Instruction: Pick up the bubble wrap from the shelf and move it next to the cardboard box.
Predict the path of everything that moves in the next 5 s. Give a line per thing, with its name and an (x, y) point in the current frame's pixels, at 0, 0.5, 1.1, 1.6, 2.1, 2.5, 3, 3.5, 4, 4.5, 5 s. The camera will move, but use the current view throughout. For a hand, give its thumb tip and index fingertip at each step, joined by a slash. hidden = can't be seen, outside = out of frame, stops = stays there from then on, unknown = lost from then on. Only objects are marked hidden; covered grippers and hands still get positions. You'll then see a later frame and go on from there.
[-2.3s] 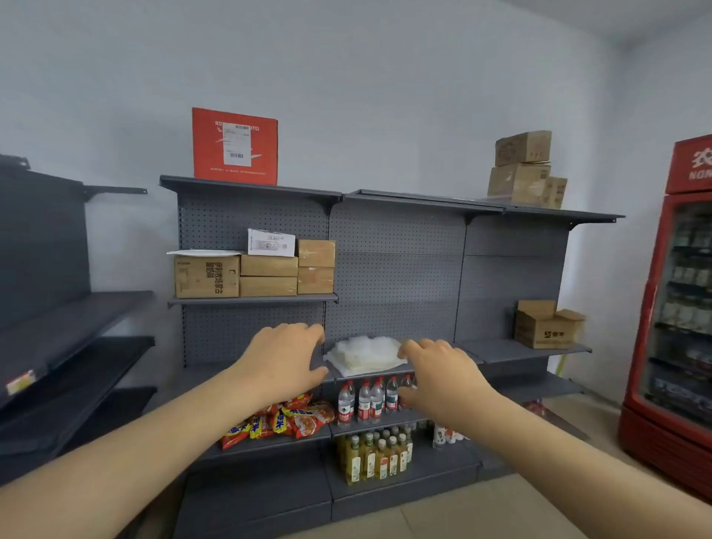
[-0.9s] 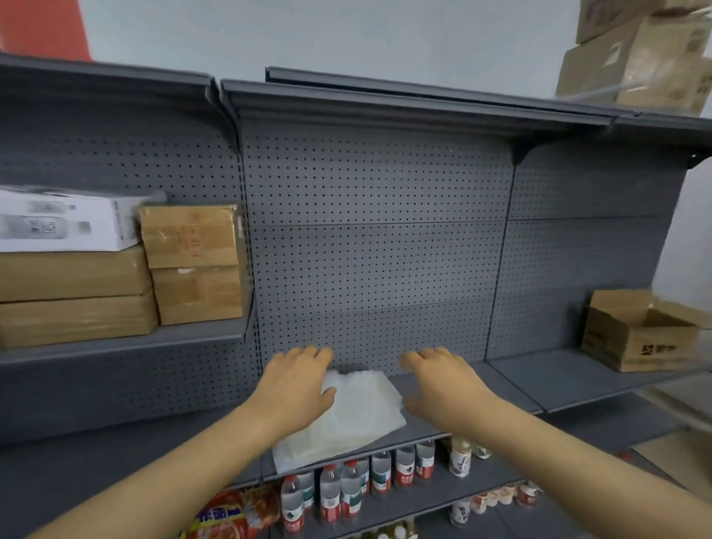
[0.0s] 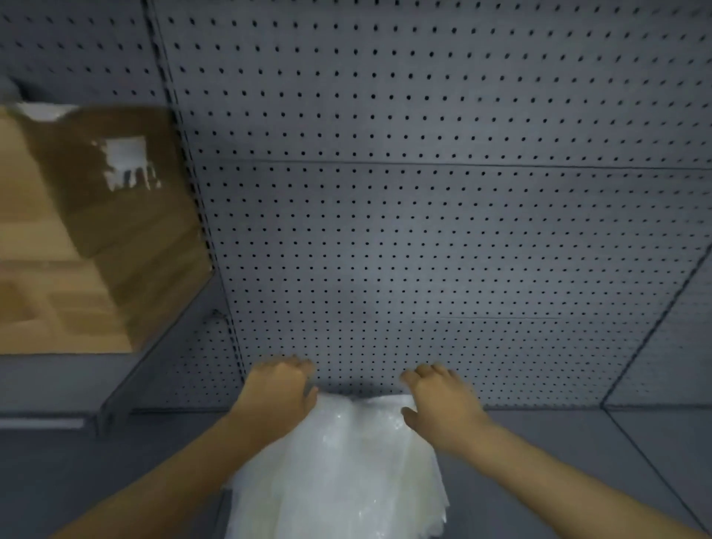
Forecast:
stack of bubble wrap sheets: (343, 472) (343, 472) (340, 476) (336, 470) (347, 466) (399, 466) (563, 522) outside outside outside outside
left hand: (313, 387)/(303, 387) (287, 424)/(281, 414) (266, 453)/(245, 465) (275, 449)/(270, 448) (296, 444)/(284, 427) (355, 394)/(351, 404) (514, 468)/(484, 407) outside/(694, 481) outside outside outside
right hand: (405, 400)/(403, 375) (386, 434)/(392, 414) (390, 442)/(417, 439) (387, 448)/(397, 452) (403, 445)/(425, 431) (462, 460)/(488, 450) outside outside outside outside outside

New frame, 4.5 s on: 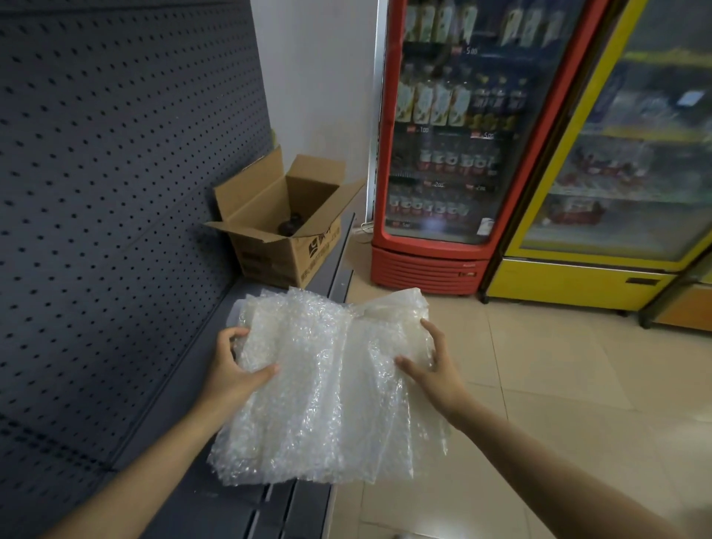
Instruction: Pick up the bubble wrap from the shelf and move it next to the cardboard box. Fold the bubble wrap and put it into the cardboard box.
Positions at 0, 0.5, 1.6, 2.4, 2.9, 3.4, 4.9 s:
stack of bubble wrap sheets: (328, 387) (317, 332) (254, 319) (249, 337) (247, 328) (253, 324) (271, 260)
left hand: (278, 367)/(252, 331) (270, 336)/(240, 315) (214, 362)/(172, 368) (214, 386)/(170, 405) (204, 384)/(157, 401) (221, 357)/(185, 383) (193, 331)/(189, 330)
right hand: (394, 357)/(416, 320) (358, 297)/(367, 270) (257, 288)/(247, 270) (259, 299)/(247, 277) (257, 291)/(251, 270) (263, 305)/(272, 295) (186, 245)/(164, 240)

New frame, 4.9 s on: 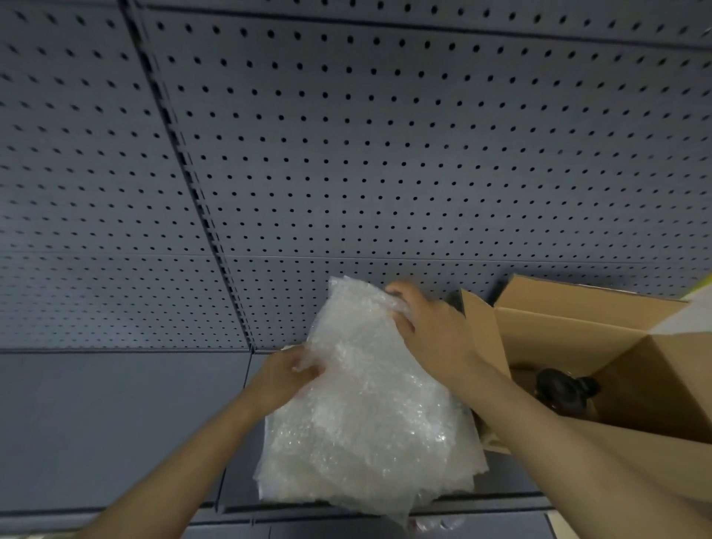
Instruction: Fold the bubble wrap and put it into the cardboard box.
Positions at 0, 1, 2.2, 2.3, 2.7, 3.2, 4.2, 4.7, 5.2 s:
clear bubble wrap sheet: (373, 372) (344, 407) (402, 314) (403, 307) (394, 319) (370, 348) (383, 353) (400, 360) (408, 364)
left hand: (326, 364)/(326, 359) (286, 387)/(293, 392) (352, 370)/(356, 371) (360, 349)/(368, 356) (384, 327)/(405, 323) (354, 361)/(354, 338) (376, 344)/(388, 338) (422, 421)/(415, 312) (414, 412)/(422, 321)
right hand: (393, 307)/(387, 285) (404, 397)/(400, 429) (435, 360)/(442, 336) (431, 361)/(436, 336) (415, 376)/(420, 346) (442, 359)/(460, 348) (386, 374)/(391, 341) (393, 379)/(395, 356) (409, 401)/(404, 349)

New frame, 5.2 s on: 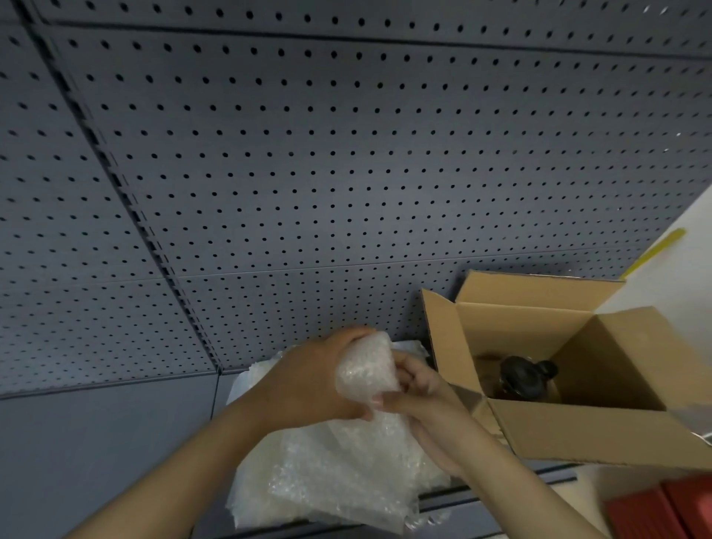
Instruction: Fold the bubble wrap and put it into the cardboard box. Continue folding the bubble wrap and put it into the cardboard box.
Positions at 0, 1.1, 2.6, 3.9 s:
clear bubble wrap sheet: (367, 372) (416, 355) (469, 370) (486, 377)
left hand: (378, 419)/(380, 327) (393, 359)/(398, 337) (403, 372)/(422, 359) (307, 435)/(299, 425)
right hand: (371, 409)/(365, 357) (445, 368)/(436, 335) (468, 377)/(473, 365) (370, 498)/(366, 451)

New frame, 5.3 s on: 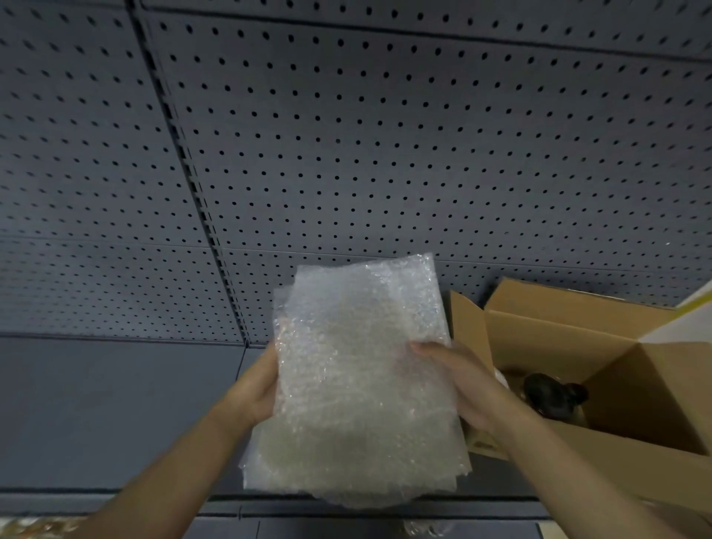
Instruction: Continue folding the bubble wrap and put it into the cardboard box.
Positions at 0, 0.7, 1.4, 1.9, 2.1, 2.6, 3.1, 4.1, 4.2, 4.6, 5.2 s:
clear bubble wrap sheet: (501, 379) (501, 379) (501, 379) (501, 379) (501, 379) (501, 379) (501, 379) (523, 408) (520, 409) stops
clear bubble wrap sheet: (365, 361) (341, 307) (363, 334) (377, 332) (379, 331) (444, 327) (618, 361) (616, 368) (626, 376) (601, 414) (601, 420)
left hand: (301, 322)/(329, 339) (345, 323)/(339, 328) (348, 324)/(308, 259) (360, 388)/(369, 289) (363, 353)/(374, 309) (432, 330)/(424, 301) (545, 349)/(540, 326) (555, 380)/(544, 363) (552, 380)/(542, 364) (548, 381)/(540, 364) (552, 390)/(543, 371)
right hand: (406, 344)/(396, 336) (345, 364)/(369, 327) (387, 341)/(402, 277) (390, 385)/(393, 307) (400, 354)/(406, 316) (455, 338)/(468, 300) (636, 361)/(653, 335) (622, 355)/(607, 343) (629, 355)/(614, 349) (600, 404)/(582, 390) (613, 409)/(590, 389)

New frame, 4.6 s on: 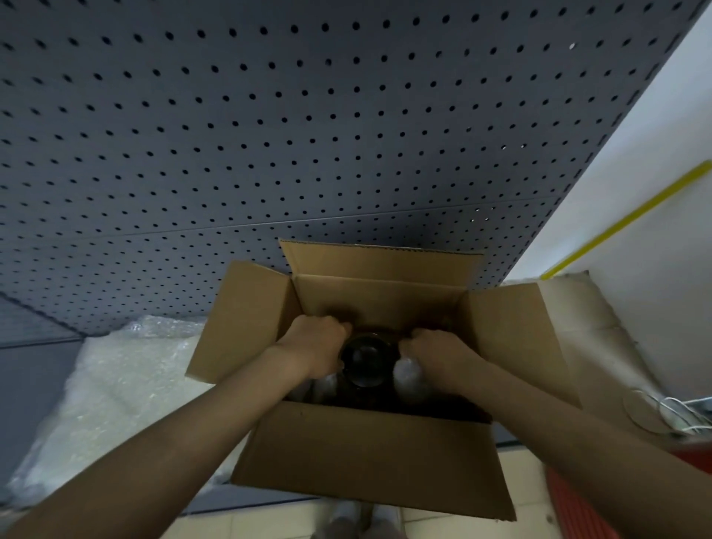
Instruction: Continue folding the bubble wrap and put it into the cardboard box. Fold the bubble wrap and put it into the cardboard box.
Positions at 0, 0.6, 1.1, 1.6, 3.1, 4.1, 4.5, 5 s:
clear bubble wrap sheet: (317, 388) (323, 390) (307, 368) stops
yellowish bubble wrap sheet: hidden hidden hidden (93, 442) (163, 405) (143, 412) (87, 417) (72, 422)
left hand: (345, 353)/(349, 332) (347, 363)/(351, 339) (294, 348)/(299, 331) (66, 384)/(88, 351) (90, 452)/(120, 413) (99, 449)/(124, 415) (64, 455)/(87, 430) (19, 417)/(37, 409)
right hand: (412, 368)/(403, 351) (433, 369)/(418, 347) (391, 334)/(383, 320) (161, 342)/(158, 341) (224, 383)/(272, 357) (161, 361)/(208, 352) (56, 399)/(115, 351) (104, 418)/(125, 382)

